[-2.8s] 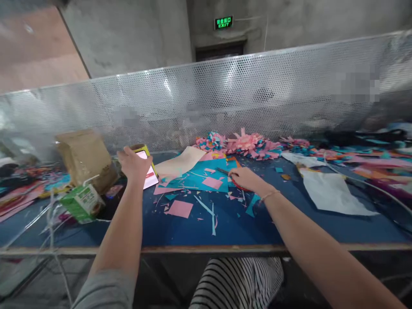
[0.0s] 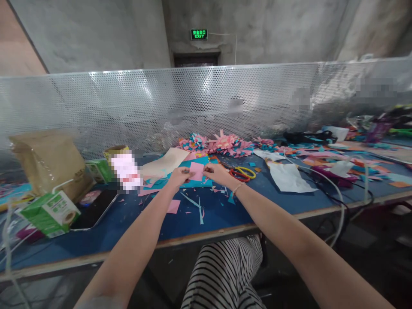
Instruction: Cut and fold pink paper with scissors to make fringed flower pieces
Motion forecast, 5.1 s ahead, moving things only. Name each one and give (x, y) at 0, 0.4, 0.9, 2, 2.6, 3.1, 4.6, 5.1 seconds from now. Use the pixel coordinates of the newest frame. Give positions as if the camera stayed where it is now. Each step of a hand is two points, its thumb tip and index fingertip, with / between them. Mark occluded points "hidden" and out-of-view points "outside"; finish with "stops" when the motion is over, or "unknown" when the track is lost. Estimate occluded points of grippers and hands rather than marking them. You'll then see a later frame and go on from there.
pink paper square: (196, 172) (207, 162) (197, 164) (193, 165) (198, 175) stops
left hand: (197, 172)/(192, 173) (195, 174)/(194, 172) (199, 168)/(200, 168) (196, 165)/(196, 164) (202, 170)/(199, 169) stops
right hand: (204, 173)/(204, 174) (214, 165)/(212, 166) (204, 170)/(201, 169) (202, 171)/(193, 170) (200, 169)/(201, 167) (202, 166)/(202, 166) (206, 161)/(206, 165) (202, 167)/(203, 170)

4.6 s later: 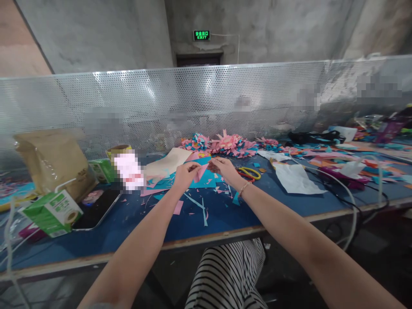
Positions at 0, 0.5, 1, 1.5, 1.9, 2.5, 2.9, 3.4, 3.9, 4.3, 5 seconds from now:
left hand: (201, 168)/(202, 169) (201, 169)/(203, 168) (201, 168)/(203, 167) (201, 167)/(202, 165) (199, 167)/(199, 165) (201, 168)/(198, 166) (206, 172)/(200, 172) stops
right hand: (210, 160)/(210, 164) (205, 166)/(206, 169) (202, 171)/(206, 173) (205, 174)/(206, 170) (204, 172)/(205, 173) (208, 168)/(204, 168) (210, 164)/(208, 163) (209, 164)/(208, 165) (210, 165)/(212, 170) (209, 166)/(213, 172) (208, 166)/(209, 170)

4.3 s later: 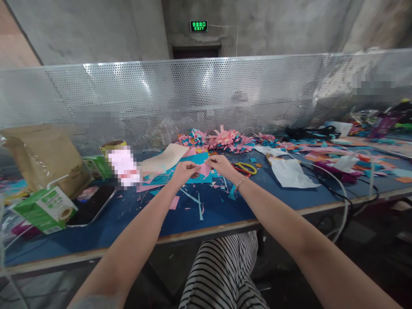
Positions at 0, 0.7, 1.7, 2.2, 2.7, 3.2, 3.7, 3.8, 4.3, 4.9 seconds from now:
pink paper square: (205, 170) (205, 170) (193, 160) (193, 158) (188, 156) (184, 152) (188, 153) stops
red and yellow scissors: (243, 168) (243, 168) (243, 168) (235, 168) (222, 164) (207, 170) stops
left hand: (203, 166)/(200, 169) (203, 168)/(199, 170) (194, 159)/(192, 163) (189, 160)/(191, 158) (187, 158)/(184, 159) (186, 153)/(183, 155) (191, 156)/(187, 157) stops
right hand: (205, 161)/(209, 168) (204, 162)/(205, 166) (215, 160)/(213, 157) (233, 168)/(238, 168) (211, 161)/(217, 161) (199, 171)/(207, 172) (200, 170)/(205, 172) (199, 170)/(205, 172) (200, 170)/(204, 173) (201, 171)/(207, 174)

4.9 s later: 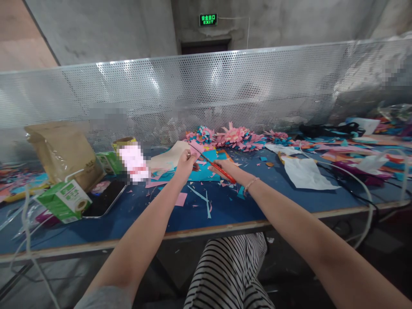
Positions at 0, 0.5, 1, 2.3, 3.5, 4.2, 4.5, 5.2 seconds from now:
pink paper square: (196, 149) (196, 150) (198, 151) (198, 159) (207, 163) (208, 165) (209, 163) (210, 167)
red and yellow scissors: (216, 167) (216, 168) (216, 168) hidden (226, 174) stops
left hand: (197, 153)/(196, 154) (195, 150)/(197, 154) (200, 152)/(200, 158) (201, 156)/(204, 158) (210, 159)/(208, 162) (208, 166)/(207, 161) (205, 164)/(206, 162) (212, 167)/(207, 167)

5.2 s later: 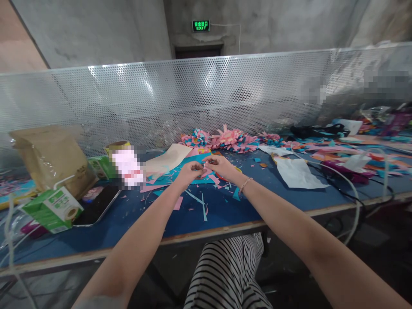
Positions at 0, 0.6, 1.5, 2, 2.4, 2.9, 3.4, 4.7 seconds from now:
pink paper square: (205, 170) (206, 166) (203, 161) (202, 161) (201, 158) (201, 158) (201, 159) (203, 163)
left hand: (207, 170)/(203, 170) (207, 167)/(202, 167) (203, 161)/(200, 162) (203, 161)/(201, 160) (200, 159)/(198, 158) (197, 158)/(196, 157) (199, 159)/(197, 158) (204, 164)/(201, 162)

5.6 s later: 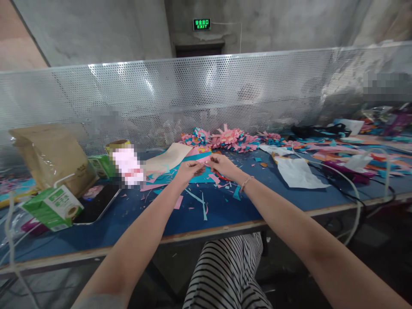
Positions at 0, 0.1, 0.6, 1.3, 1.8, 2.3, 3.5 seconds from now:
pink paper square: (203, 162) (200, 159) (192, 157) (183, 153) stops
red and yellow scissors: (221, 175) (221, 175) (218, 171) (213, 164) stops
left hand: (206, 163)/(205, 167) (201, 160)/(200, 164) (199, 160)/(193, 161) (191, 153)/(186, 153) (192, 154)/(187, 154) (193, 154)/(188, 153) (187, 154)/(183, 154)
right hand: (206, 162)/(207, 164) (210, 161)/(209, 162) (219, 174)/(223, 167) (207, 164)/(211, 166) (206, 168)/(206, 171) (205, 167)/(210, 172) (205, 166)/(215, 169)

